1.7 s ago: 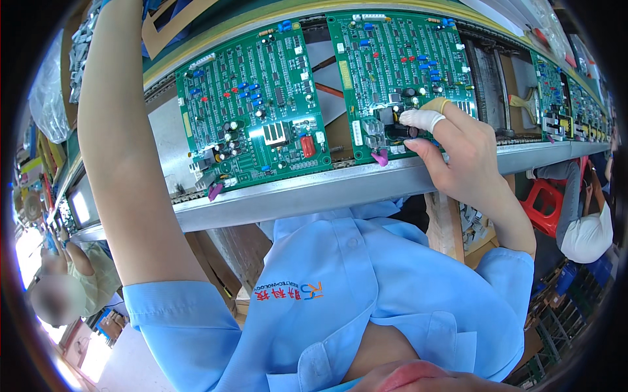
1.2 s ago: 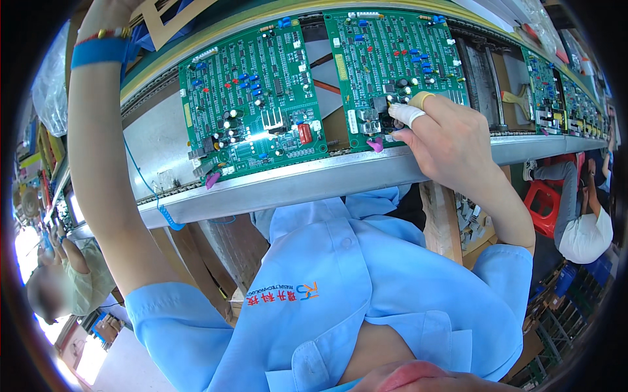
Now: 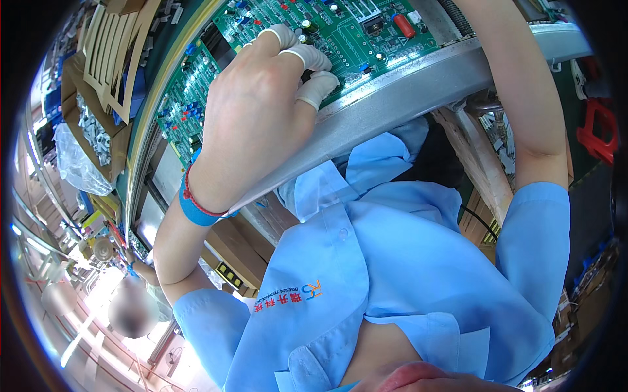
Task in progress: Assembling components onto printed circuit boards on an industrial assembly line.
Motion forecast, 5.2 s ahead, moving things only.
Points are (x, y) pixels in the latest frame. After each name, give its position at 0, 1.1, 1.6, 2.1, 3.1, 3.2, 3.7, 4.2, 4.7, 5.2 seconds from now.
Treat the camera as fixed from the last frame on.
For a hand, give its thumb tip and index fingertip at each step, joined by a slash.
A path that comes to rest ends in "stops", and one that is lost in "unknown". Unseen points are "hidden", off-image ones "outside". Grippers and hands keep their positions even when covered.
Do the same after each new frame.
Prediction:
small black component: hidden hidden hidden hidden hidden (202, 46) (208, 86) (215, 148) (217, 149) (212, 144)
small finned aluminium heat sink: hidden (190, 115) (164, 149) hidden hidden hidden hidden (204, 156) stops
left hand: (317, 84)/(314, 72) (178, 126)/(198, 114) (159, 161)/(158, 138) (211, 172)/(205, 165) (215, 169)/(210, 166) (217, 169)/(212, 165) (178, 184)/(161, 182) (133, 155)/(124, 151) (137, 161)/(125, 157) (136, 169)/(127, 163)

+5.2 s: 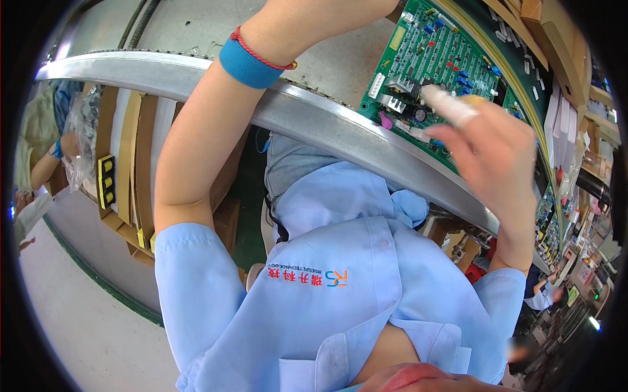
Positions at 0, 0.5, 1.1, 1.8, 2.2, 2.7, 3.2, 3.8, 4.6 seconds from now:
yellow and black transformer: hidden hidden hidden (104, 223) (106, 159) (96, 154) (80, 105) (228, 49) (536, 150)
metal heat sink with chip: hidden hidden (458, 259) (500, 249) (536, 236) (508, 186) (463, 139) (450, 133) hidden
left hand: outside outside outside (159, 99)/(154, 80) (109, 147)/(101, 151) (97, 150)/(90, 146) (64, 114)/(69, 87) (169, 57)/(189, 10) (477, 143)/(514, 59)
right hand: (449, 128)/(445, 100) (545, 242)/(550, 235) (451, 266)/(459, 262) (493, 258)/(497, 256) (537, 245)/(547, 233) (501, 192)/(519, 177) (460, 154)/(472, 139) (454, 151)/(462, 135) (533, 160)/(542, 146)

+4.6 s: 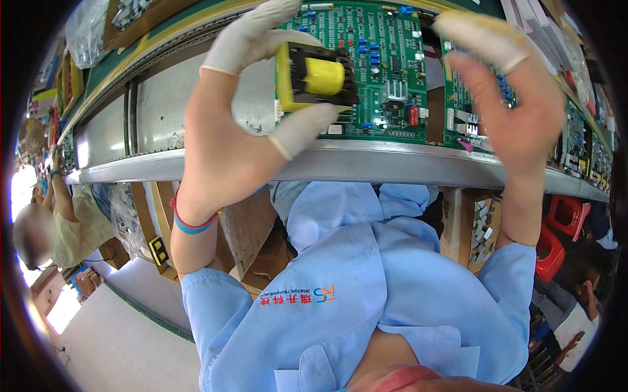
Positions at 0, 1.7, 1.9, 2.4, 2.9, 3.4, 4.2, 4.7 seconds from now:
yellow and black transformer: (316, 76) (388, 105) stops
yellow and black transformer: hidden hidden hidden hidden (148, 272) (158, 244) (144, 249) (99, 228)
metal heat sink with chip: hidden hidden hidden hidden hidden (527, 209) (517, 142) (502, 141)
left hand: (323, 111)/(286, 7) (344, 113)/(389, 41) (349, 90)/(356, 2) (248, 91)/(226, 23) (194, 157)/(166, 141) (164, 236)/(155, 237) (149, 247)/(143, 248) (92, 228)/(92, 218)
right hand: (453, 69)/(441, 43) (564, 187)/(574, 180) (530, 231)/(534, 228) (484, 216)/(490, 213) (525, 167)/(526, 158) (534, 217)/(529, 205) (524, 153)/(531, 136) (511, 148)/(518, 142)

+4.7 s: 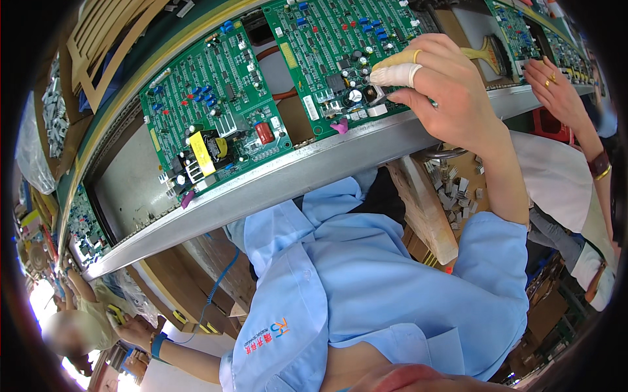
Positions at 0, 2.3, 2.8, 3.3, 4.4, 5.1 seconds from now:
green circuit board: (211, 113) (211, 113) (211, 113) (211, 113) (227, 120) (349, 52)
green circuit board: hidden hidden hidden hidden (84, 240) (103, 193)
green circuit board: hidden hidden hidden hidden (75, 271) (84, 226)
yellow and black transformer: (118, 315) (399, 67) (391, 72) (541, 66) stops
left hand: (113, 317)/(110, 309) (395, 86)/(396, 34) (398, 87)/(395, 48) (417, 89)/(419, 18) outside (79, 209)/(77, 212)

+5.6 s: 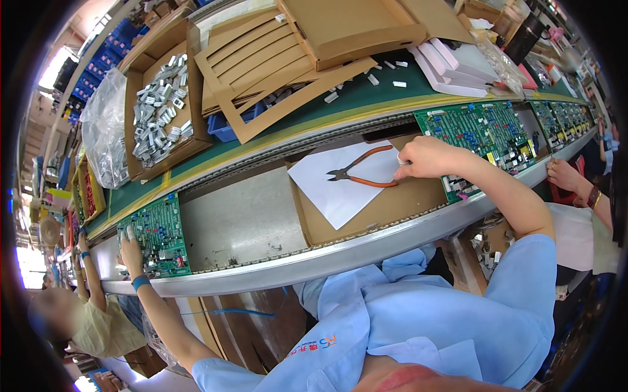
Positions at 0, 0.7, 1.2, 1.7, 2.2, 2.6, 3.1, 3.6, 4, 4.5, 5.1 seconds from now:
green circuit board: (459, 142) (485, 131) stops
green circuit board: (165, 235) (284, 196) (360, 179) stops
green circuit board: (132, 238) (205, 217) (266, 203) stops
white plastic connector: hidden hidden hidden (369, 72) (371, 69) (342, 105) (326, 137) stops
white plastic connector: hidden hidden hidden hidden hidden (295, 119) (262, 163) (315, 210) (326, 222) stops
left hand: (130, 229)/(123, 232) (211, 213)/(200, 199) (300, 209)/(273, 176) (314, 129)/(320, 112) (328, 110)/(329, 106) (296, 119)/(297, 107) (264, 168)/(258, 162) (312, 214)/(304, 220) (322, 218)/(311, 230) (317, 206)/(304, 214) (310, 113)/(317, 105)
right hand: (396, 179)/(415, 172) (403, 108)/(405, 100) (369, 84)/(369, 76) (372, 76)/(373, 72) (377, 74)/(377, 69) (348, 106)/(344, 102) (333, 131)/(330, 127) (339, 121)/(331, 118) (364, 92)/(363, 88) (353, 93)/(341, 81) (363, 92)/(353, 87)

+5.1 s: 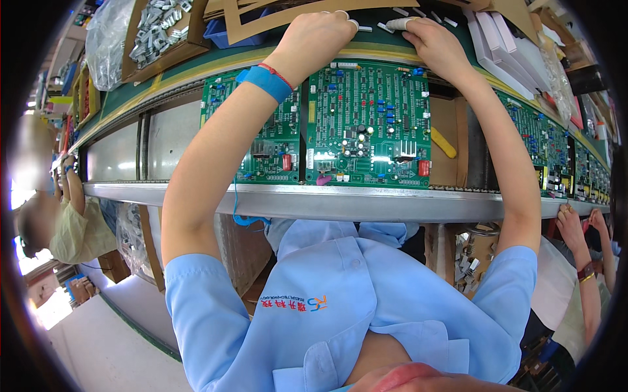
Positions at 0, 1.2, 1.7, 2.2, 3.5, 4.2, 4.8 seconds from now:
white plastic connector: (386, 27) (235, 69) (233, 73) (236, 74) (236, 74) (236, 74) hidden
white plastic connector: (361, 28) (172, 138) (192, 150) (208, 161) (207, 158) (207, 158) hidden
left hand: (335, 33)/(346, 27) (171, 144)/(167, 122) (187, 157)/(186, 155) (205, 156)/(198, 161) (182, 34)/(185, 28) (160, 23)/(160, 16) (236, 88)/(245, 57)
right hand: (405, 33)/(396, 24) (238, 63)/(243, 61) (233, 71)/(237, 65) (296, 68)/(294, 60) (512, 36)/(529, 39) (502, 52)/(500, 34) (355, 160)/(353, 139)

